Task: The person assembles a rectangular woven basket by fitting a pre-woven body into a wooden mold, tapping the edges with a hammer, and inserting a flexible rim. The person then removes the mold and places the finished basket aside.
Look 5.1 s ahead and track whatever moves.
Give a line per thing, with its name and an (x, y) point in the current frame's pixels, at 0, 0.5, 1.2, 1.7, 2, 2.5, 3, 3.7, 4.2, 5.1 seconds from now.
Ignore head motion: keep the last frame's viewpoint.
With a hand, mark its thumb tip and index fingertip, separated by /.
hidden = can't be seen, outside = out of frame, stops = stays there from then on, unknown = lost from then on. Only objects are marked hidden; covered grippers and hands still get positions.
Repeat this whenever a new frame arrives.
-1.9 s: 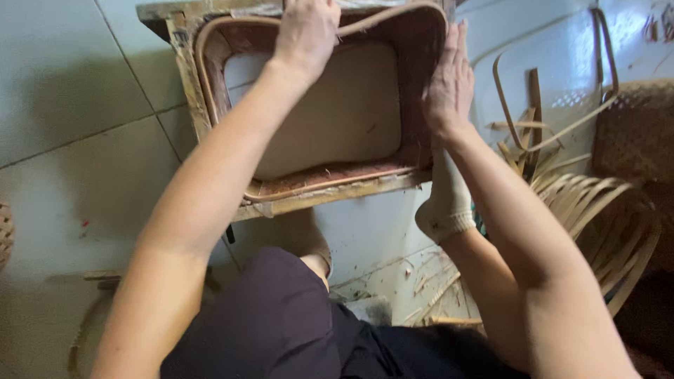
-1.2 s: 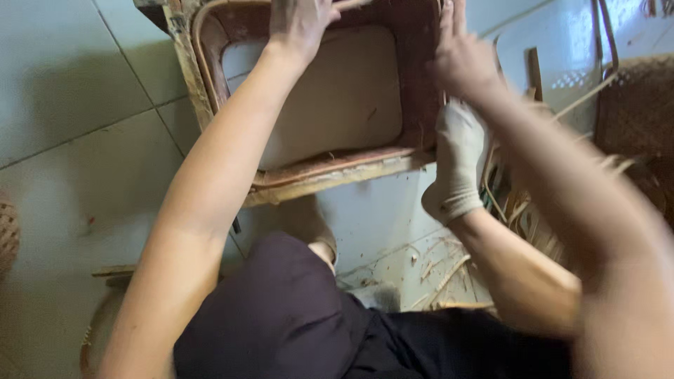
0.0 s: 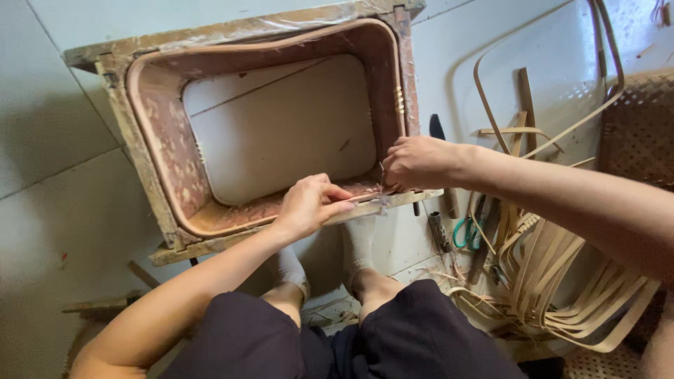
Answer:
rectangular bamboo rim hoop: (269, 124) (269, 128) (270, 134) (280, 129) (282, 129) (282, 133) (272, 133) (277, 138) stops
woven bamboo basket body: outside outside outside outside outside outside outside outside outside (257, 185)
left hand: (350, 209)/(346, 198) (349, 196)/(347, 185) (272, 59)/(253, 57) (269, 54)/(238, 2) (142, 79)/(113, 59) (141, 108)/(125, 85) (220, 255)/(197, 236) outside (189, 342)/(169, 325) (238, 159)/(239, 114)
right hand: (401, 186)/(402, 182) (399, 186)/(395, 182) (390, 52)/(378, 17) (364, 61)/(352, 19) (264, 64)/(257, 47) (265, 63)/(252, 36) (284, 236)/(268, 214) (334, 213)/(320, 187) (487, 125)/(501, 99) (284, 145)/(293, 132)

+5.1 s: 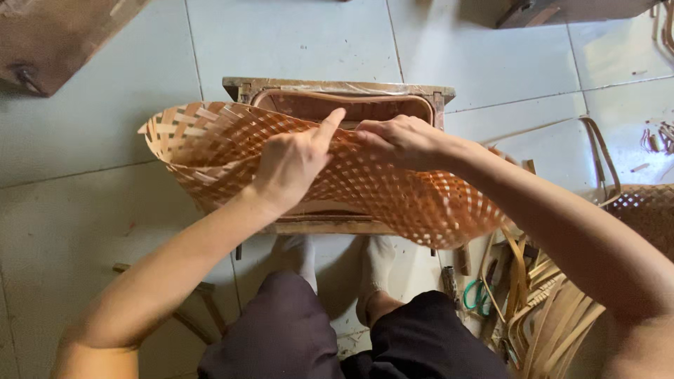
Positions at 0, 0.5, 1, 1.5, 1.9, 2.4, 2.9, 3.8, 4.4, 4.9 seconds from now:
woven bamboo basket body: (332, 168) (332, 167) (261, 149) (338, 150) (343, 152) (339, 147) (336, 147) (329, 150) (337, 159) (341, 159)
left hand: (326, 146)/(341, 113) (327, 142)/(333, 131) (54, 161)/(79, 123) (215, 137)/(231, 99) (246, 139)/(251, 138) (293, 133)/(263, 111) (309, 149)/(312, 143) (320, 149)/(321, 141) (271, 111)/(254, 68) (274, 123)/(277, 94)
right hand: (360, 142)/(362, 141) (360, 159)/(360, 150) (319, 128)/(310, 122) (355, 148)/(349, 137) (350, 146)/(345, 147) (328, 147)/(330, 152) (363, 151)/(354, 129) (407, 164)/(406, 157) (359, 134)/(357, 115) (318, 133)/(316, 105)

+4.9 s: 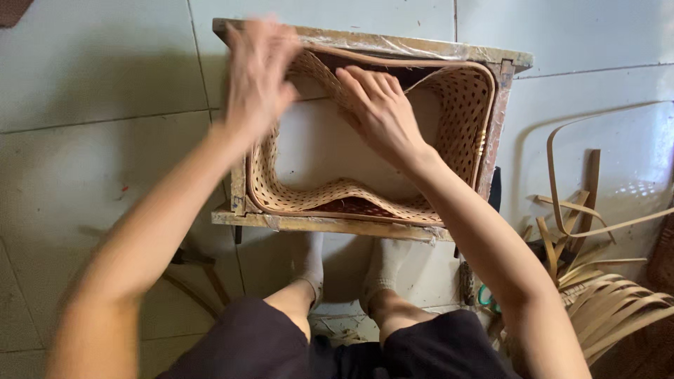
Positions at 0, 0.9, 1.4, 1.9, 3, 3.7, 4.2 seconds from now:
left hand: (288, 89)/(294, 51) (381, 160)/(390, 121) (381, 98)/(385, 31) (390, 99)/(384, 36) (388, 80)/(388, 30) (389, 92)/(391, 27) (392, 81)/(391, 28)
right hand: (345, 109)/(346, 72) (446, 219)/(423, 184) (427, 112)/(445, 69) (294, 221)/(284, 193) (398, 92)/(389, 73) (351, 93)/(337, 87) (356, 118)/(345, 104)

